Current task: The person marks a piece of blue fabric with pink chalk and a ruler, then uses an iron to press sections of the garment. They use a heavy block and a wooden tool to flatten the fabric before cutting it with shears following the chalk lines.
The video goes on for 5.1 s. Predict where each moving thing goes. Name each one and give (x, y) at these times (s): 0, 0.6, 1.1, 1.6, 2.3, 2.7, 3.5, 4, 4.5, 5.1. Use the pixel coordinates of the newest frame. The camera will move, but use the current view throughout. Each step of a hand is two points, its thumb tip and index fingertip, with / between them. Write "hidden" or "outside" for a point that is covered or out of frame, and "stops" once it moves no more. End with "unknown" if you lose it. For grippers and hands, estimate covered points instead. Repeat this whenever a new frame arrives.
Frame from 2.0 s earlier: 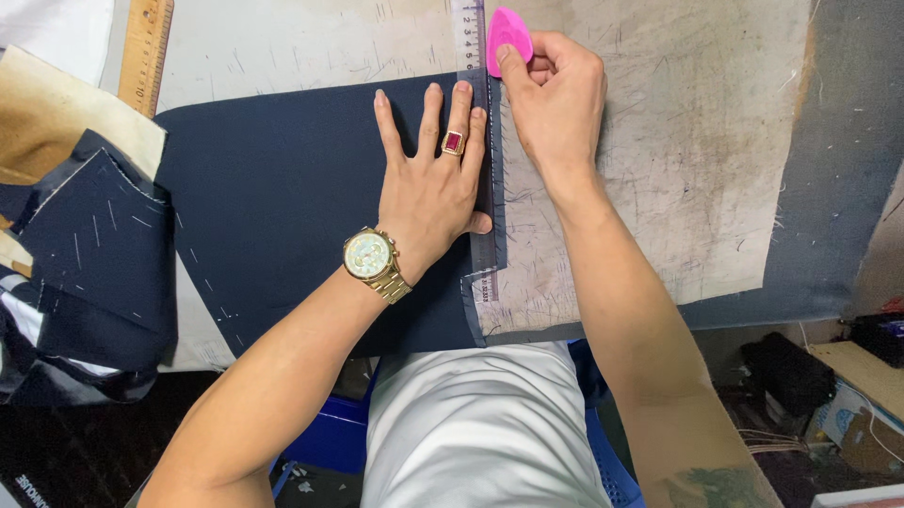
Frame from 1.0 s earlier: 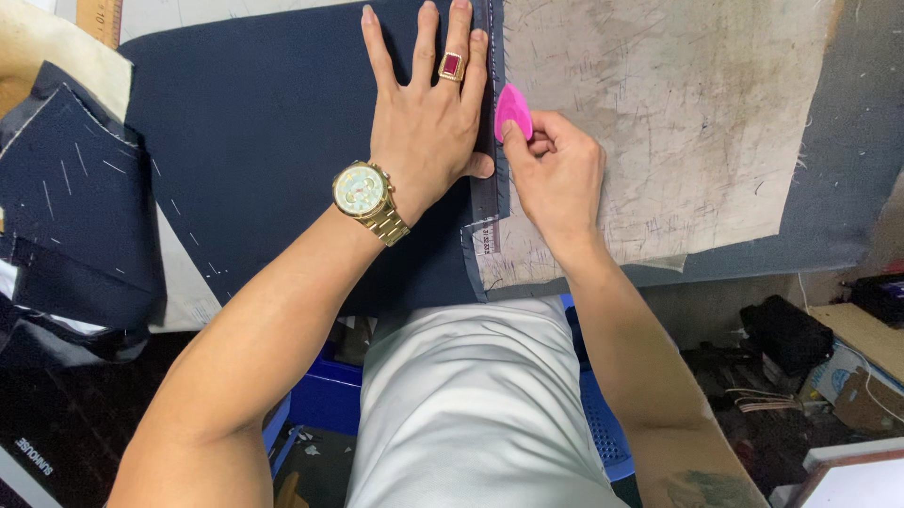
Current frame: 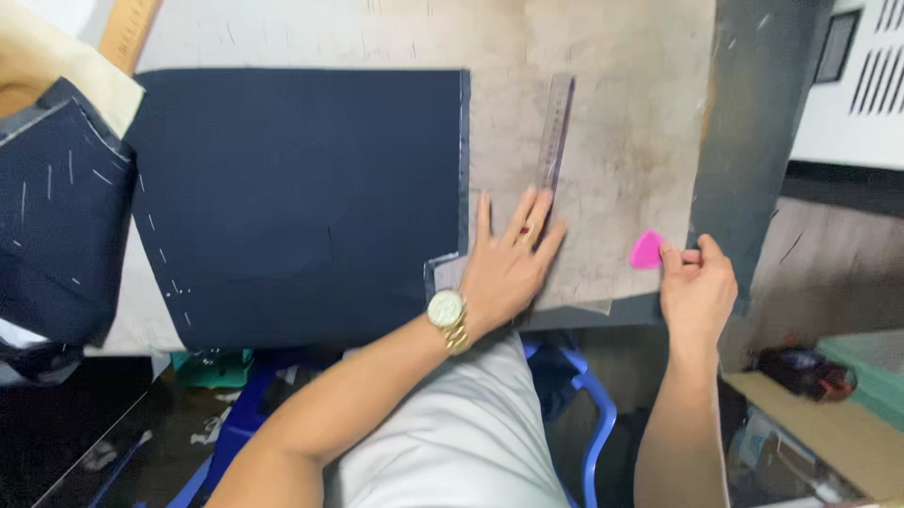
large tailor's shears: hidden outside outside (545, 307) (467, 337) (478, 327) (469, 326) (469, 325) (468, 324) (470, 302)
left hand: (540, 253)/(560, 221) (599, 337)/(629, 307) (839, 403)/(880, 395) (415, 278)/(416, 274) (432, 259)/(432, 242) (446, 245)/(452, 249) stops
right hand: (664, 242)/(695, 235) outside outside (525, 356)/(519, 344) (467, 400)/(456, 394) (472, 390)/(463, 384) (451, 382)/(458, 367) (448, 378)/(454, 368) (446, 378)/(453, 375) (444, 361)/(456, 348)

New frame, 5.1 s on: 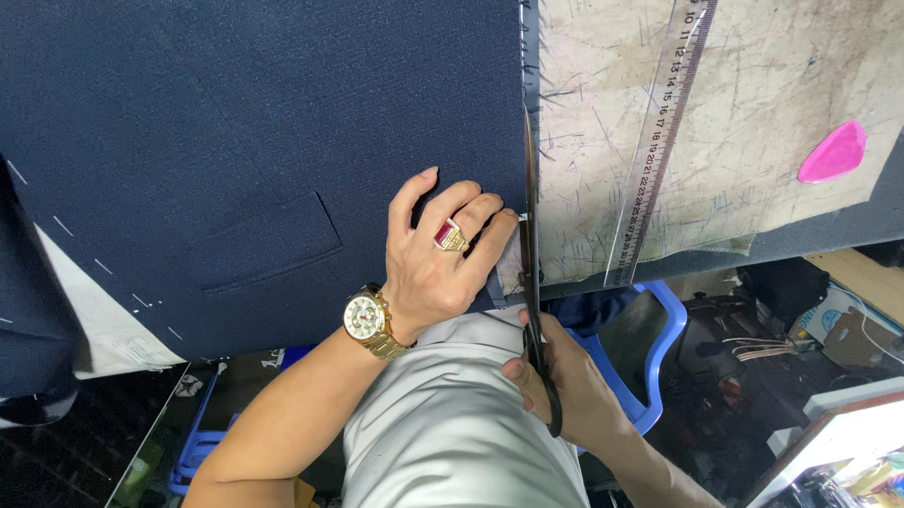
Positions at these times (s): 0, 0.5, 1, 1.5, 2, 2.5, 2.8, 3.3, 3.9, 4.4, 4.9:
large tailor's shears: (531, 272) (530, 271) (530, 248) (529, 237) (532, 213) (531, 204) (530, 201) (528, 164) (529, 164) (530, 131) (531, 133)
left hand: (496, 221)/(510, 216) (495, 220)/(511, 215) (495, 225)/(508, 220) (492, 225)/(509, 221) (493, 229)/(507, 223) (491, 228)/(508, 224) (490, 233)/(506, 225) (495, 233)/(505, 223) (495, 225)/(501, 222) (504, 237)/(506, 231) (505, 239)/(506, 232)
right hand: (506, 363)/(514, 322) (500, 361)/(511, 328) (501, 355)/(510, 304) (492, 346)/(506, 304) (498, 334)/(507, 290) (493, 320)/(504, 285) (495, 325)/(506, 284) (488, 289)/(504, 277) (490, 289)/(507, 278) (485, 250)/(491, 243) (486, 249)/(492, 238)

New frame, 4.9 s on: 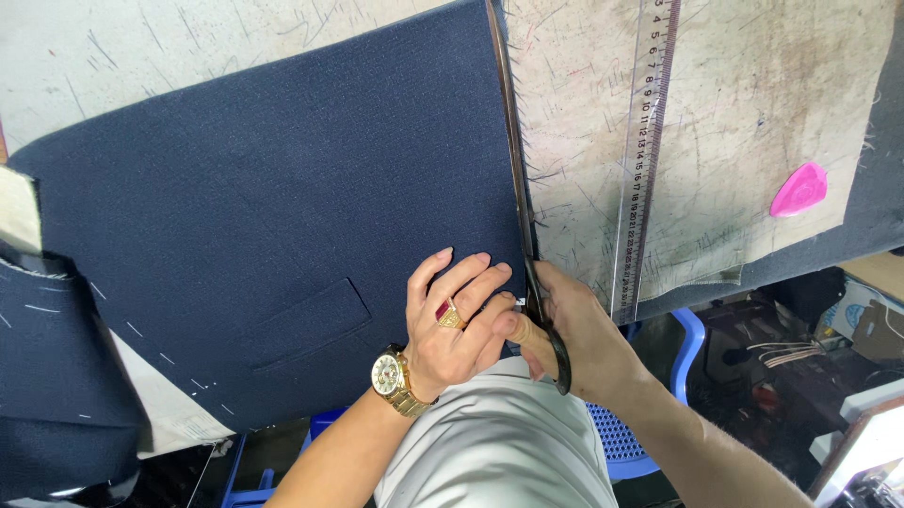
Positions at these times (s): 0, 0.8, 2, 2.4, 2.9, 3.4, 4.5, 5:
large tailor's shears: (525, 212) (532, 232) (522, 200) (522, 199) (520, 203) (521, 208) (518, 199) (581, 225)
left hand: (513, 311)/(514, 302) (464, 348)/(463, 335) (478, 300)/(479, 303) (477, 300)/(479, 302) (478, 299)/(479, 301) (476, 303)/(478, 306) (478, 301)/(477, 306) (496, 280)/(494, 280)
right hand: (498, 317)/(502, 303) (543, 341)/(516, 299) (495, 298)/(502, 268) (494, 300)/(497, 274) (493, 306)/(494, 278) (488, 311)/(491, 279) (488, 296)/(497, 277) (577, 323)/(543, 291)

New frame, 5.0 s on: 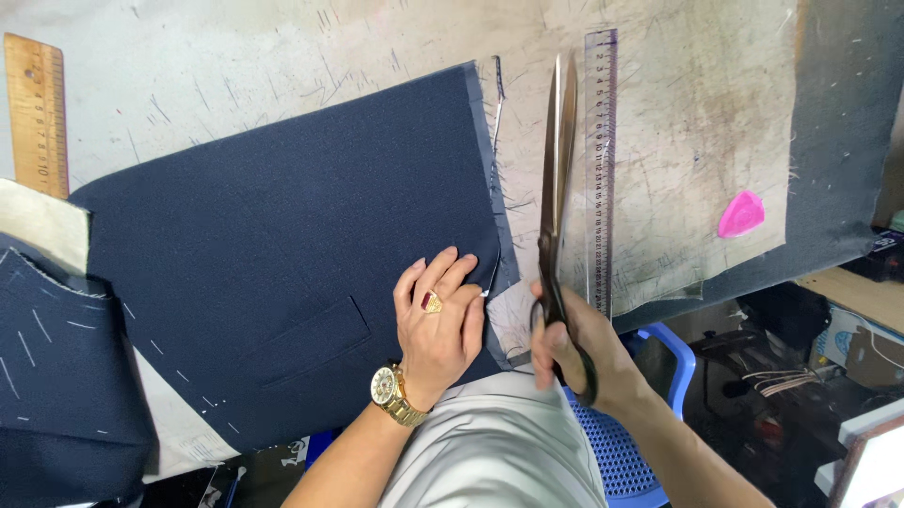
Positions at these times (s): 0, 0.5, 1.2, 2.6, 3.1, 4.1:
large tailor's shears: (551, 243) (671, 297) (679, 215) (493, 237) (491, 233) (677, 160)
left hand: (480, 292)/(478, 293) (511, 142)/(482, 122) (474, 416)/(473, 416) (445, 276)/(441, 277) (446, 275)/(444, 275) (465, 270)/(467, 268)
right hand: (549, 326)/(522, 304) (633, 359)/(632, 313) (682, 288)/(657, 255) (488, 318)/(487, 300) (483, 313)/(485, 301) (639, 249)/(644, 251)

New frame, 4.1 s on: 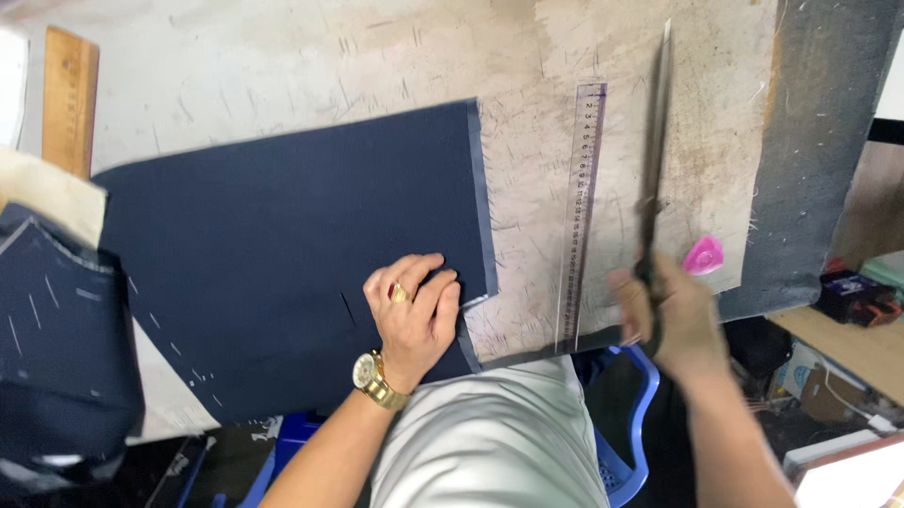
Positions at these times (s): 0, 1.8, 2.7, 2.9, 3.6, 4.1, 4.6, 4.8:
large tailor's shears: (651, 206) (808, 153) (809, 186) (694, 275) (601, 265) (595, 261) stops
navy jacket panel with pocket: (304, 261) (368, 180) (379, 257) stops
right hand: (612, 277)/(616, 279) (642, 100)/(666, 54) (837, 249)/(794, 236) (752, 319)/(727, 312) (661, 306)/(688, 302) (655, 304)/(671, 298) (660, 302)/(671, 293) (662, 301)/(675, 289)

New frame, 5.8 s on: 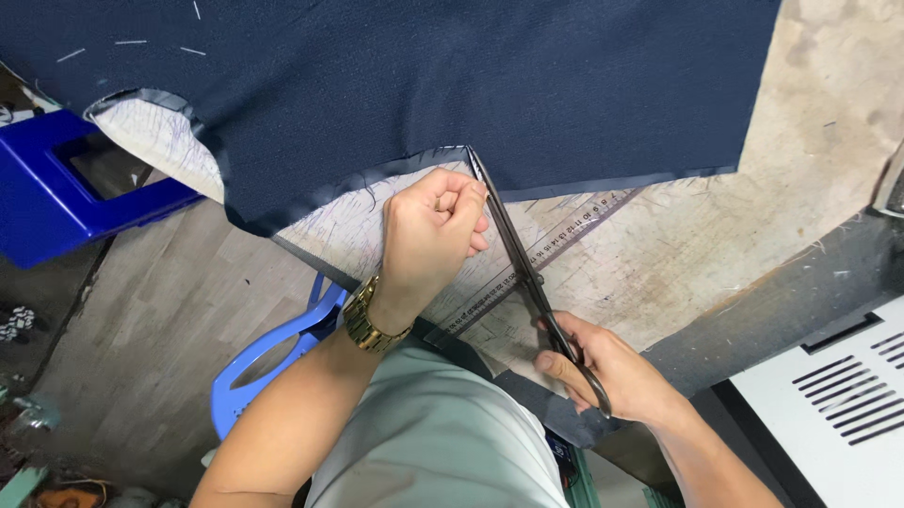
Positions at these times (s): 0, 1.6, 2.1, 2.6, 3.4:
large tailor's shears: (530, 278) (729, 362) stops
navy jacket panel with pocket: (374, 56) outside outside outside outside
left hand: (477, 187)/(484, 204) outside outside outside (301, 212)/(300, 207)

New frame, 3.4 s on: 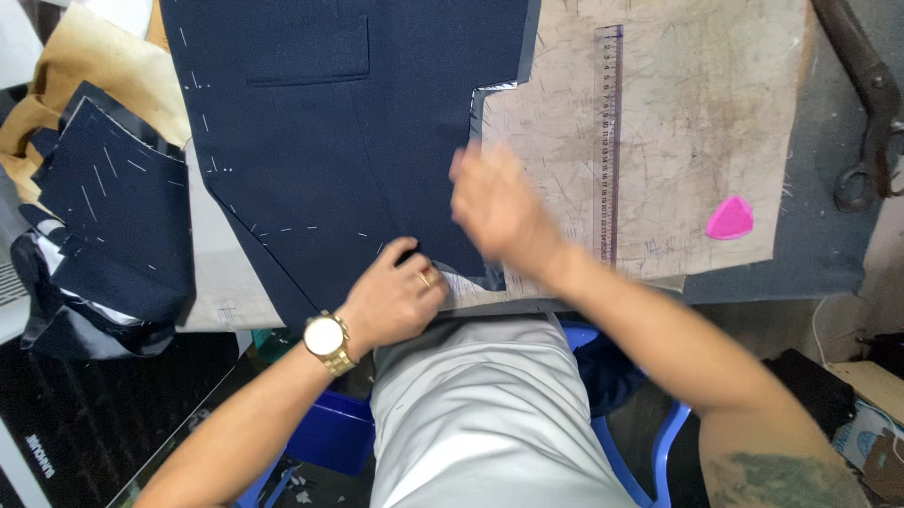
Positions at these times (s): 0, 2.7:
clear plastic ruler: (607, 158) (623, 128)
left hand: (436, 278)/(435, 277) (358, 465)/(368, 466)
right hand: (456, 205)/(456, 179) (635, 234)/(622, 224)

